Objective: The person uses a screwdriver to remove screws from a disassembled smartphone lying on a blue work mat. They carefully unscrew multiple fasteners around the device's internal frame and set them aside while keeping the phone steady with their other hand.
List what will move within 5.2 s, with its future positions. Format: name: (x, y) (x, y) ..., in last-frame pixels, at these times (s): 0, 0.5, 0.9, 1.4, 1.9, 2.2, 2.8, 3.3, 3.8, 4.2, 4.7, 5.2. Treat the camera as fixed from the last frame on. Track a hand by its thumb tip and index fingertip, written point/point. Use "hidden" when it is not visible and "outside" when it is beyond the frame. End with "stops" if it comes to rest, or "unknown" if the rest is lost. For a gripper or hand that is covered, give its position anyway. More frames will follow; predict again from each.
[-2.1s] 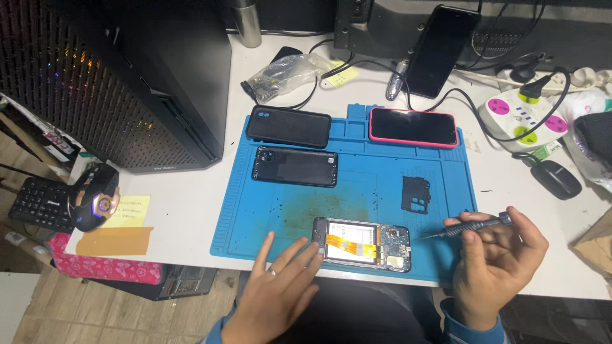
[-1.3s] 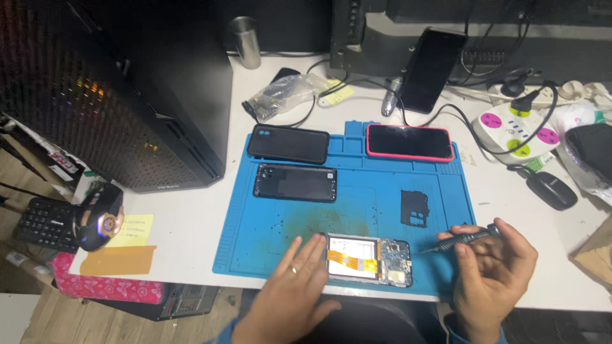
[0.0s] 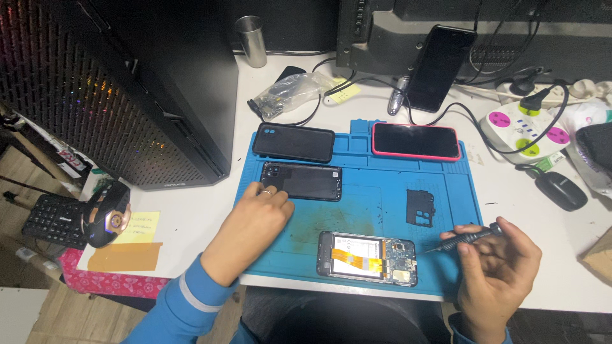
left hand: (282, 212)/(279, 219) (321, 231)/(323, 230) (323, 231)/(325, 229) (320, 230)/(324, 224) (314, 238)/(324, 230) (308, 234)/(317, 226) (270, 216)/(273, 212) (270, 229)/(272, 227) (295, 234)/(296, 232) (325, 229)/(324, 233) (327, 231)/(326, 234) (328, 236)/(329, 232)

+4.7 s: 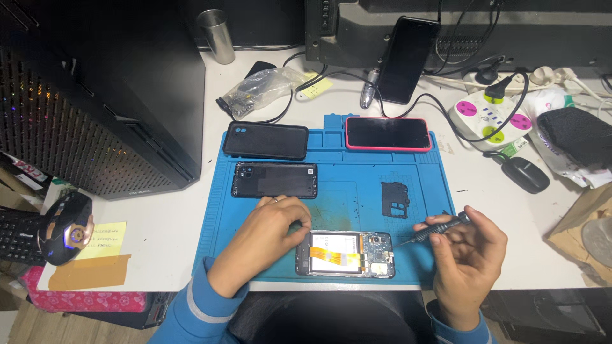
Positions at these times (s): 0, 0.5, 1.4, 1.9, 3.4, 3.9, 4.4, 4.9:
dark precision screwdriver: (435, 229) (435, 229) (434, 228) (332, 211) (300, 201) stops
left hand: (306, 230)/(305, 232) (307, 234)/(308, 231) (286, 237)/(291, 226) (312, 282)/(313, 263) stops
right hand: (436, 233)/(467, 212) (437, 232)/(467, 211) (436, 232)/(466, 210) (334, 232)/(340, 186) (302, 206)/(292, 178) (298, 214)/(298, 188) (305, 209)/(294, 181) (304, 208)/(295, 177)

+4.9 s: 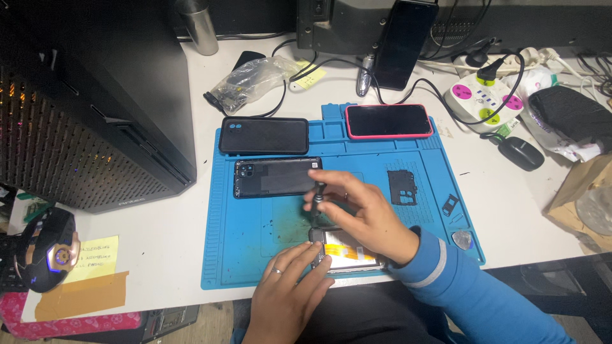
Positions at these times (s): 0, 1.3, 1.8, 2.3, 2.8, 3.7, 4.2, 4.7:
right hand: (321, 207)/(309, 175) (316, 211)/(311, 178) (325, 208)/(308, 187) (315, 217)/(311, 183) (320, 212)/(306, 191) (320, 206)/(313, 170) (317, 207)/(311, 173) (317, 215)/(310, 184)

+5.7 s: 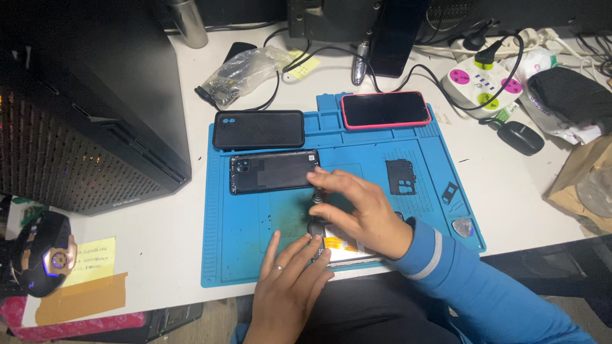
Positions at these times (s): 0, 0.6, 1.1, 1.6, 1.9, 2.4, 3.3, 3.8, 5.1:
dark precision screwdriver: (318, 198) (342, 176) (329, 186) (329, 186) (329, 185) (329, 186) (327, 192) stops
right hand: (315, 215)/(310, 181) (341, 182)/(346, 142) (325, 197)/(322, 162) (326, 198)/(323, 161) (325, 199)/(320, 163) (324, 200)/(321, 162) (328, 199)/(316, 172) (330, 197)/(316, 172) (336, 195)/(317, 172)

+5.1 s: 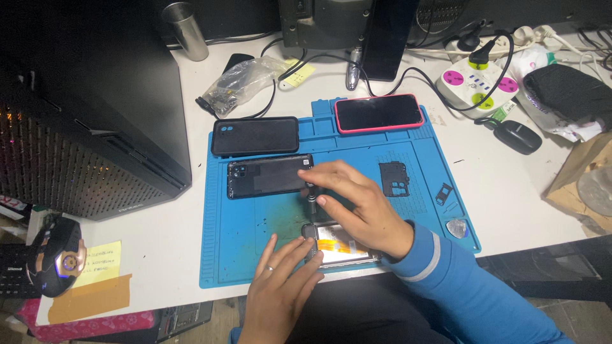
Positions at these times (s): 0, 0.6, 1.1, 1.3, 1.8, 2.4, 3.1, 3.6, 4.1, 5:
dark precision screwdriver: (312, 196) (313, 195) (313, 198) (310, 200) (313, 198) (313, 200) (328, 184) (330, 183) stops
left hand: (321, 274)/(322, 258) (321, 273)/(322, 259) (321, 273)/(322, 259) (320, 274)/(321, 260) (321, 274)/(322, 258) (322, 273)/(323, 260) (249, 233)/(249, 224) (257, 227)/(257, 231) (300, 245)/(301, 242) (310, 241)/(309, 241)
right hand: (320, 197)/(302, 175) (321, 196)/(305, 176) (316, 201)/(303, 178) (309, 209)/(300, 185) (310, 208)/(302, 183) (307, 212)/(301, 182) (327, 195)/(328, 156) stops

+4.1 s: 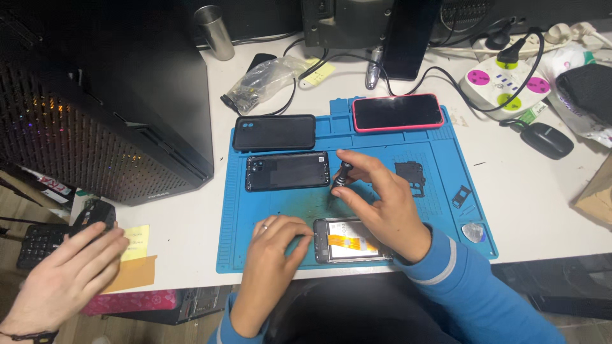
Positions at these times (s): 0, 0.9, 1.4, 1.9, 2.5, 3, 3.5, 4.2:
dark precision screwdriver: (339, 179) (342, 179) (342, 179) (339, 180) (318, 201) (317, 202) (316, 211) (311, 212)
left hand: (309, 239)/(310, 236) (319, 236)/(318, 235) (318, 236)/(319, 234) (313, 245)/(312, 236) (323, 262)/(321, 255) stops
right hand: (336, 192)/(341, 155) (337, 192)/(341, 156) (338, 192)/(342, 156) (334, 194)/(338, 157) (317, 213)/(311, 180) (317, 216)/(310, 181) (317, 222)/(306, 195) (314, 221)/(298, 195)

